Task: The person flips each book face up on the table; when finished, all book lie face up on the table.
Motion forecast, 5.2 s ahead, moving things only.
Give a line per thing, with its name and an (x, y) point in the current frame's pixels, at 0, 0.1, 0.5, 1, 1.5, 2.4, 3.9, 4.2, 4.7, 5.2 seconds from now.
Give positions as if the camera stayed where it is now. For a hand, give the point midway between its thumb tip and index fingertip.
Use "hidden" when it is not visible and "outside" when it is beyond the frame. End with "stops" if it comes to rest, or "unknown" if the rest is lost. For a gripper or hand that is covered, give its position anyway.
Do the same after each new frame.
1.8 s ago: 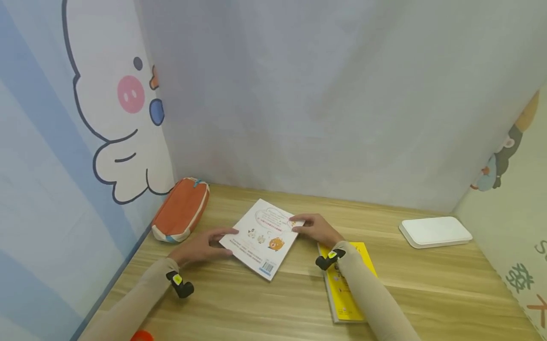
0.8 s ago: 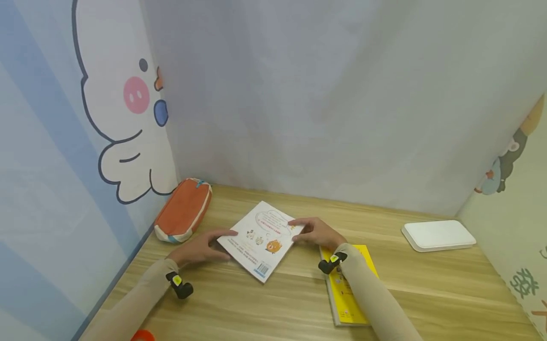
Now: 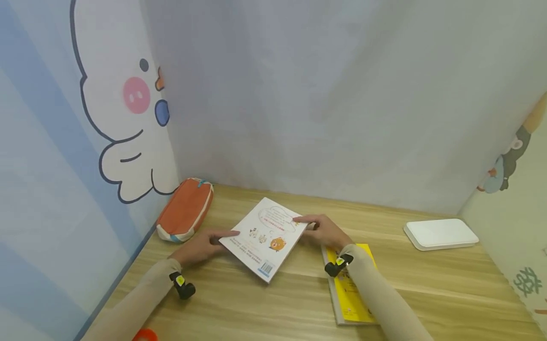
white picture book with orange cartoon cat: (266, 239) (266, 237) (266, 234) (265, 226) (263, 217) (263, 213) (261, 216) (262, 217) (262, 222) (262, 226)
left hand: (234, 237) (235, 236) (233, 234) (232, 229) (228, 227) (228, 222) (224, 213) (226, 213) (226, 217) (228, 220)
right hand: (291, 223) (291, 222) (292, 217) (293, 210) (294, 206) (295, 205) (291, 205) stops

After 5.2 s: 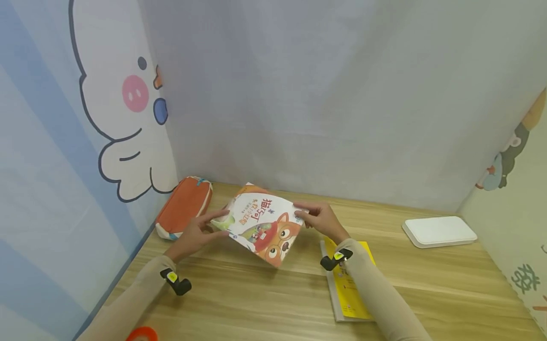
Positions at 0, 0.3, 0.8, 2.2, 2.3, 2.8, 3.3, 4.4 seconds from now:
white picture book with orange cartoon cat: (261, 224) (260, 223) (260, 225) (261, 238) stops
left hand: (227, 219) (227, 220) (228, 222) (229, 228) (229, 228) (227, 229) (228, 229) (227, 235)
right hand: (291, 207) (292, 208) (291, 211) (289, 222) (288, 222) (285, 230) (273, 248) (279, 245)

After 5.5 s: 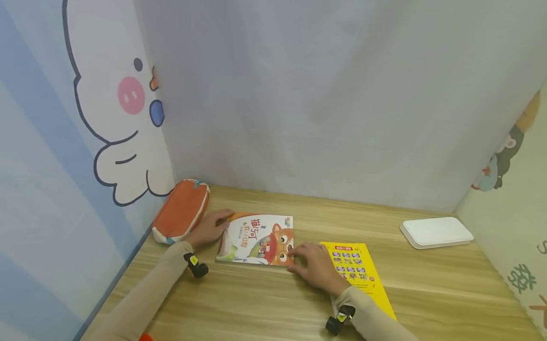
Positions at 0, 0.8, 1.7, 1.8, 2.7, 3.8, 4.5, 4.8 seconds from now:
left hand: (232, 214) (226, 234) (225, 255) (225, 255) (225, 259) (222, 252) stops
right hand: (284, 256) (293, 234) (288, 219) (288, 219) (284, 216) (279, 210) stops

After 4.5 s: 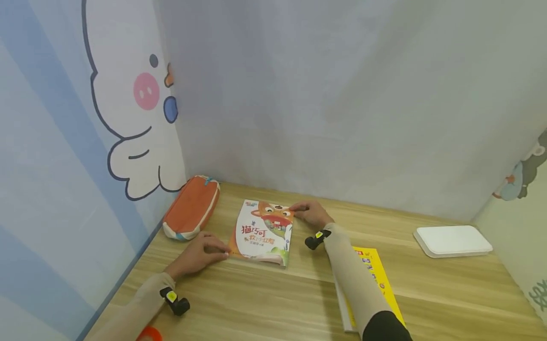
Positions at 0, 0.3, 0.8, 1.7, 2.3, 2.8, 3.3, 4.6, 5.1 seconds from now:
left hand: (229, 248) (228, 248) (228, 242) (295, 225) (333, 239) (336, 257) (333, 256) (330, 249) (330, 249)
right hand: (287, 209) (286, 209) (293, 204) (384, 253) (387, 299) (380, 311) (379, 310) (383, 304) (382, 309)

